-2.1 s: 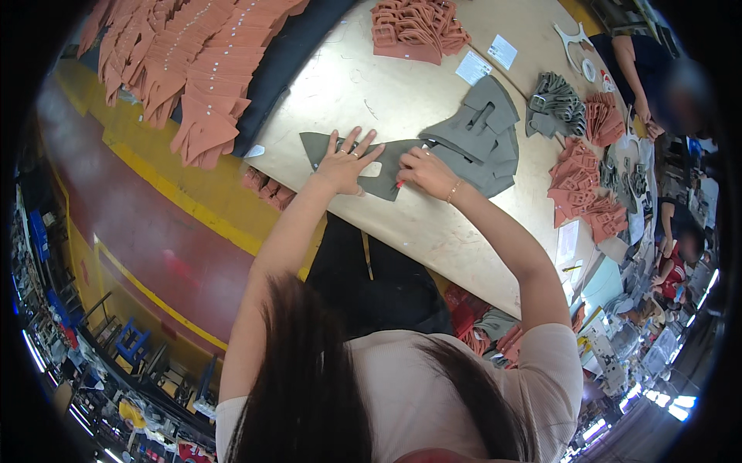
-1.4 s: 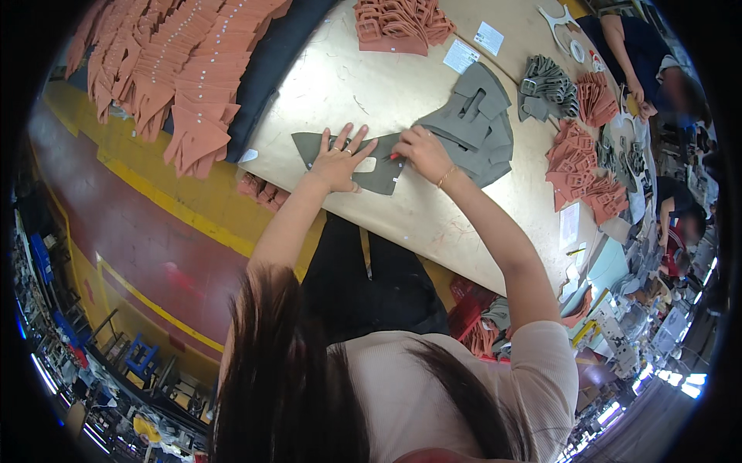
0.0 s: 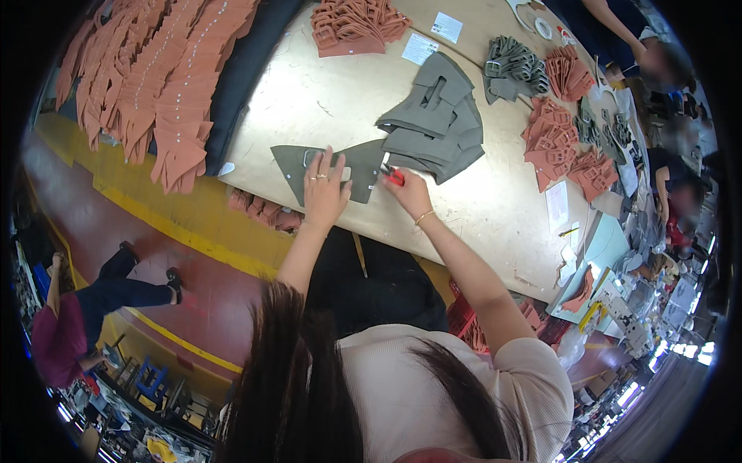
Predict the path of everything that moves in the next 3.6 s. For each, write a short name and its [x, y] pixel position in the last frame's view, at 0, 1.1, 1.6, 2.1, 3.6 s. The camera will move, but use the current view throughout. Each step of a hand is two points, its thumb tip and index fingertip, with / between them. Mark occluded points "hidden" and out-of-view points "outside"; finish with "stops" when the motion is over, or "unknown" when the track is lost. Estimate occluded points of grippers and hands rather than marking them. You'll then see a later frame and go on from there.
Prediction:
red thread snips: [393, 175] [430, 200] stops
left hand: [351, 186]/[346, 159] [352, 209]/[358, 180] [350, 210]/[358, 181] [354, 231]/[373, 202] [282, 180]/[275, 168]
right hand: [383, 179]/[393, 175] [370, 186]/[375, 186] [393, 202]/[396, 201] [460, 197]/[474, 189] [376, 173]/[381, 161]

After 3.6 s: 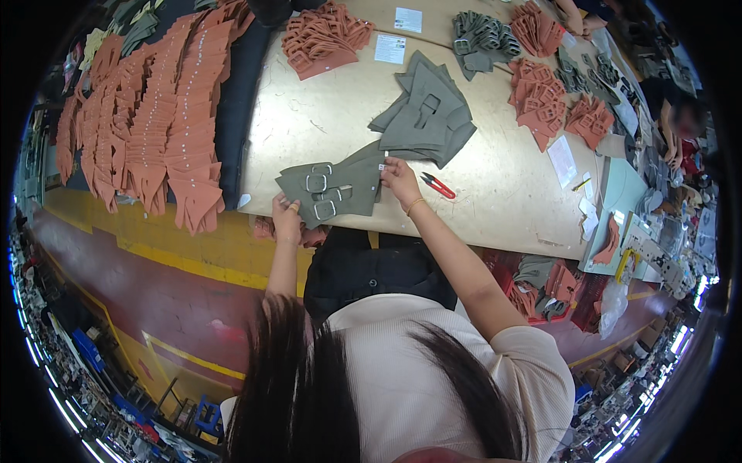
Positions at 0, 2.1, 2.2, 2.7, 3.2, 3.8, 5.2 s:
olive buckled shoe upper: [336, 185] [322, 134] [319, 126] [319, 126] [309, 133] [316, 127] [322, 126]
olive buckled shoe upper: hidden hidden hidden [414, 117] [379, 120] [388, 133] [282, 93]
left hand: [297, 199]/[288, 190] [284, 161]/[275, 152] [279, 147]/[274, 144] [273, 143]/[277, 145] [271, 142]/[277, 144] [264, 141]/[278, 146] [263, 137]/[282, 151]
right hand: [381, 172]/[383, 160] [399, 118]/[400, 104] [415, 125]/[421, 104] [418, 131]/[419, 124] [425, 119]/[423, 114] [428, 130]/[424, 128] [399, 153]/[397, 114]

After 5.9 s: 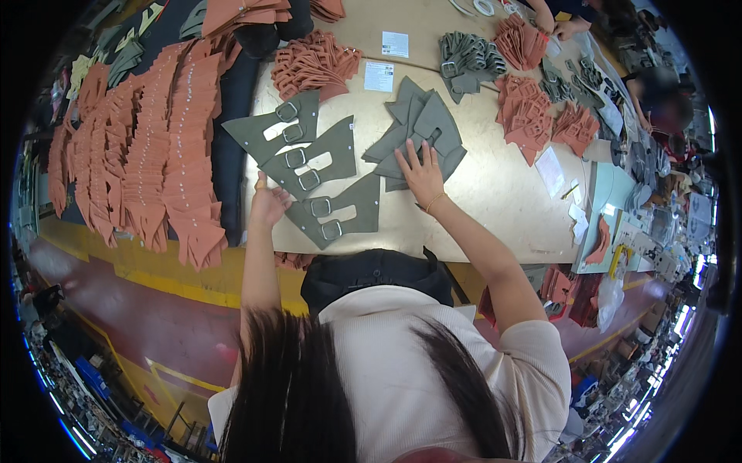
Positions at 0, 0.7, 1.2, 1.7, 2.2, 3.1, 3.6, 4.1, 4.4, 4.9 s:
olive buckled shoe upper: hidden [438, 97] [419, 129] [418, 130] [419, 131] [524, 155] [507, 183] [432, 161] [432, 161] [428, 156]
right hand: [412, 168]/[398, 150] [467, 126]/[467, 114] [470, 163]/[469, 158] [463, 153]/[460, 146] [463, 147]/[459, 145] [534, 163]/[534, 160] [518, 193]/[520, 185] [431, 191]/[432, 190] [446, 184]/[443, 182] [446, 167]/[452, 159]

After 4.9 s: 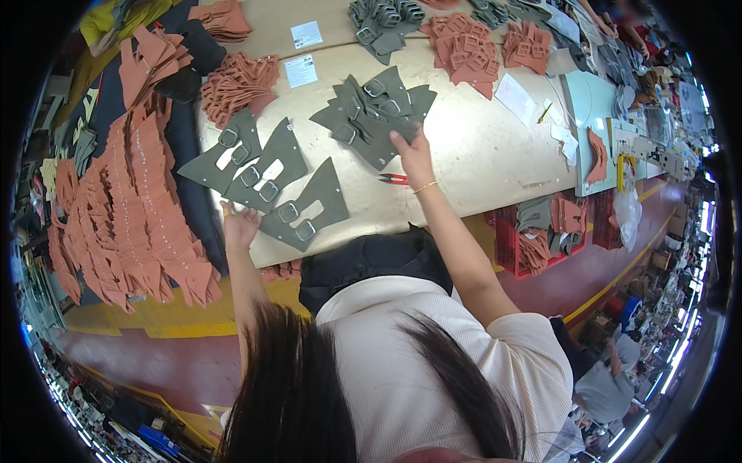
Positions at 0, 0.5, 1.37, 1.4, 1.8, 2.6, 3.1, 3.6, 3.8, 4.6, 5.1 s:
olive buckled shoe upper: [369, 127] [478, 162] stops
olive buckled shoe upper: hidden [382, 99] [380, 104] [379, 105] [375, 101] [276, 173] [272, 175] [269, 172] [271, 173] [221, 191] [177, 216]
olive buckled shoe upper: hidden hidden hidden hidden hidden [384, 108] [384, 108] [384, 108] [386, 111] [368, 110] [301, 207]
left hand: [221, 200]/[233, 199] [222, 201]/[231, 200] [226, 203]/[244, 204] [226, 203]/[244, 204] [226, 205]/[244, 201] [235, 207]/[242, 207] [242, 195]/[249, 202] [256, 185]/[255, 198] [261, 188]/[256, 191] [222, 189]/[215, 181] [148, 223]/[164, 212]
right hand: [392, 131]/[397, 121] [514, 147]/[522, 144] [402, 92]/[415, 90] [402, 92]/[415, 89] [391, 91]/[397, 90] [327, 149]/[327, 143] [405, 148]/[408, 138] [439, 120]/[438, 113] [427, 113]/[424, 107] [379, 108]/[385, 102] [342, 171]/[344, 156]

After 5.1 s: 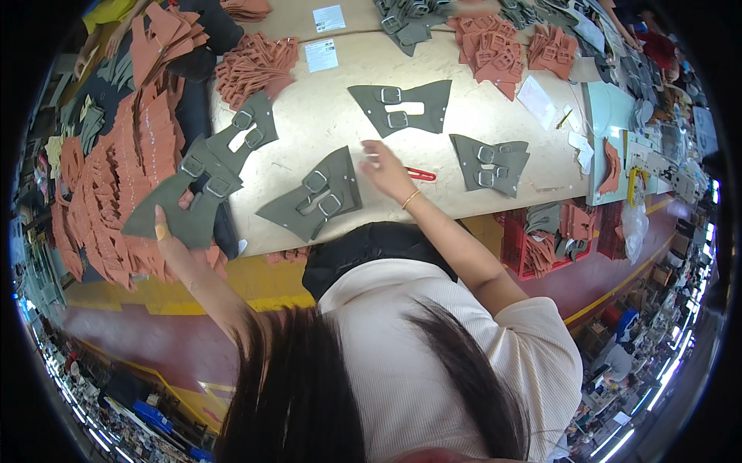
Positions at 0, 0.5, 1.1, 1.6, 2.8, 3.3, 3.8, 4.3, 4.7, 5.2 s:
olive buckled shoe upper: [185, 199] [197, 189] [167, 223] [164, 253] [199, 188] [201, 213] [191, 294] [185, 302] [175, 288] [181, 265]
olive buckled shoe upper: [315, 193] [315, 193] [315, 193] [315, 193] [315, 193] [315, 193] [313, 195] [291, 207] [303, 199] [309, 189]
olive buckled shoe upper: [401, 108] [402, 108] [301, 91] [244, 141] [555, 152] [487, 159] stops
left hand: [156, 208]/[173, 195] [170, 191]/[191, 183] [144, 230]/[158, 217] [143, 262]/[156, 249] [166, 195]/[186, 180] [172, 225]/[192, 212] [170, 308]/[178, 292] [164, 318]/[170, 298] [157, 298]/[164, 279] [158, 273]/[169, 256]
right hand: [359, 161]/[361, 146] [444, 115]/[439, 115] [311, 98]/[304, 89] [286, 120]/[289, 115] [574, 145]/[579, 134] [530, 158]/[546, 151] [349, 169]/[352, 162] [297, 183]/[306, 177] [336, 169]/[341, 167] [336, 175]/[348, 167]

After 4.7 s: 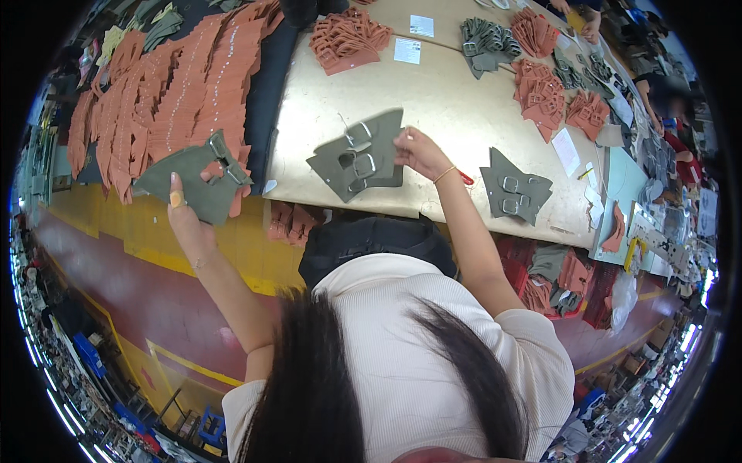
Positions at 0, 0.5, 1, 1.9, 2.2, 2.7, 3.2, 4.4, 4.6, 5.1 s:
olive buckled shoe upper: [359, 169] [353, 167] [481, 173] [503, 189] [506, 185] [529, 153] [536, 160] stops
olive buckled shoe upper: [197, 177] [214, 162] [285, 98] [461, 130] [449, 128] [447, 129] [557, 199] [573, 327] [584, 319] [575, 295]
olive buckled shoe upper: [362, 150] [355, 158] [510, 167] [509, 186] [510, 183] [533, 153] [537, 161] stops
olive buckled shoe upper: [515, 189] [515, 189] [515, 189] [482, 194] [485, 189] hidden hidden hidden hidden hidden
left hand: [174, 175]/[188, 165] [186, 155]/[203, 150] [263, 82]/[280, 91] [445, 110]/[438, 115] [435, 104]/[425, 109] [442, 108]/[434, 115] [570, 187]/[554, 180] [580, 257]/[580, 243] [573, 248]/[572, 236] [578, 239]/[576, 221]
right hand: [395, 141]/[399, 142] [381, 157]/[393, 155] [511, 174]/[510, 157] [499, 194]/[503, 166] [504, 189]/[509, 167] [530, 146]/[530, 136] [559, 218]/[552, 208] [568, 328]/[568, 324] [579, 322]/[580, 319] [567, 310]/[564, 309]

